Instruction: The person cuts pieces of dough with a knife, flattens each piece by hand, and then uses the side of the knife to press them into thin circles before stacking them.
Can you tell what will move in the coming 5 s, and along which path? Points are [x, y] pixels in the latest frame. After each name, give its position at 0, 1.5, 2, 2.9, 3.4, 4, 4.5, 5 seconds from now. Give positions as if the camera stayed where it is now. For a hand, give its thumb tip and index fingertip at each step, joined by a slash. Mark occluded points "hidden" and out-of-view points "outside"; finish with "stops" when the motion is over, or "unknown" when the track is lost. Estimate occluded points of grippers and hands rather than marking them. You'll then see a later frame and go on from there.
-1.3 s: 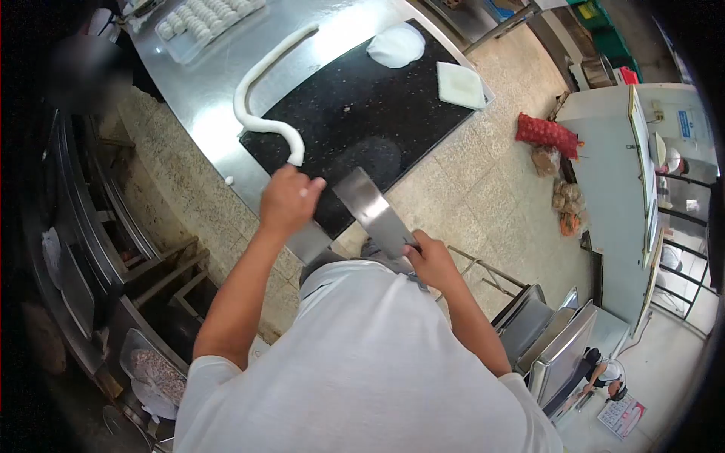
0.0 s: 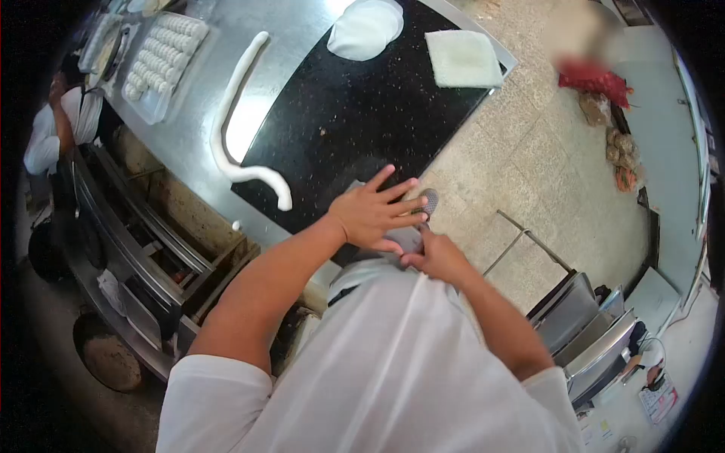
steel cleaver with black handle: [399, 234] [416, 234] [396, 232] [413, 188] [398, 187] [468, 79] [319, 208] [363, 243]
long white dough rope: [220, 119] [220, 119] [220, 119] [220, 119] [220, 119] [220, 119] [229, 139] [221, 117]
thin round dough wrapper: hidden [361, 182] [361, 182] [351, 199] [368, 140] [356, 42] stops
left hand: [397, 234]/[416, 202] [423, 233]/[441, 200] [401, 235]/[421, 196] [353, 182]/[349, 165] [347, 119]/[344, 100] [296, 187]/[263, 185] [279, 212]/[268, 206] [292, 223]/[286, 227]
right hand: [402, 252]/[416, 233] [414, 246]/[431, 222] [401, 249]/[415, 224] [430, 236]/[449, 223] [435, 208]/[441, 190] [473, 113]/[467, 120] [367, 248]/[372, 240] [401, 268]/[406, 259]

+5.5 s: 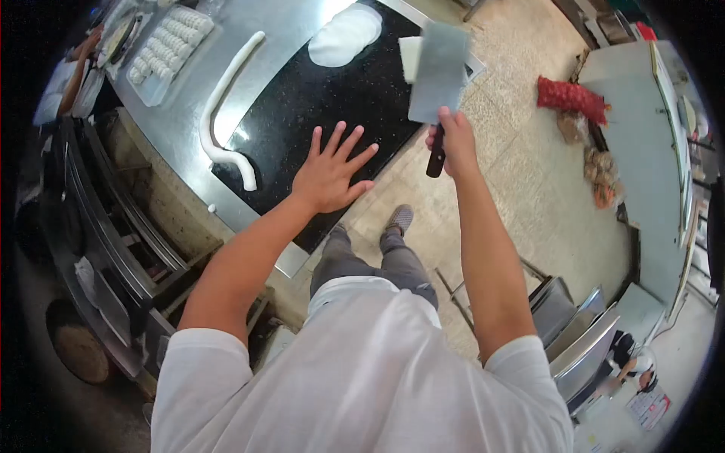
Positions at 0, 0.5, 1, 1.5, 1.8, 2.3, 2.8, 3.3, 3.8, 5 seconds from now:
steel cleaver with black handle: [439, 77] [352, 216] [355, 206] [367, 204] [357, 216] [360, 216] [356, 215] [388, 154] [387, 188] [423, 148]
thin round dough wrapper: hidden hidden [321, 191] [321, 191] [321, 191] [321, 191] [321, 191] [321, 191] [312, 188] [408, 85]
left hand: [370, 188]/[375, 150] [361, 197]/[374, 158] [362, 199]/[386, 168] [379, 193]/[395, 164] [368, 194]/[383, 161] [369, 198]/[382, 162] [366, 195]/[383, 161] [393, 126]/[399, 89] [327, 161]/[323, 149] [378, 63]/[380, 54]
right hand: [443, 106]/[437, 117] [362, 219]/[373, 218] [356, 225]/[379, 215] [374, 227]/[397, 204] [364, 237]/[385, 214] [369, 234]/[385, 214] [363, 232]/[378, 211] [384, 189]/[413, 173] [399, 234]/[414, 227] [457, 174]/[462, 164]

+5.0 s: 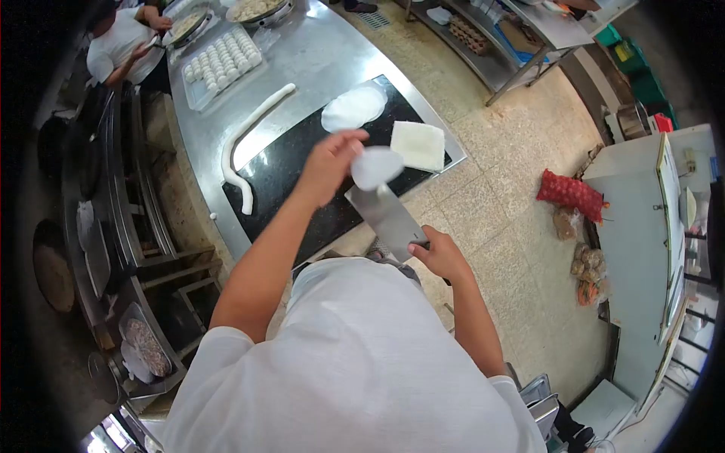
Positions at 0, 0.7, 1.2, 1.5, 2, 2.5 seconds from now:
steel cleaver with black handle: [387, 220] [391, 177] [249, 222] [300, 251] [435, 166] [305, 270]
thin round dough wrapper: [376, 166] [334, 126] stops
left hand: [359, 144]/[365, 135] [257, 205]/[245, 202] [247, 216]/[239, 210] [241, 215]/[236, 228] [340, 239]/[348, 208] [323, 264]/[343, 240]
right hand: [409, 247]/[419, 240] [390, 205]/[390, 208] [273, 244]/[278, 240] [321, 284]/[328, 280] [424, 195]/[417, 200] [321, 276]/[332, 276]

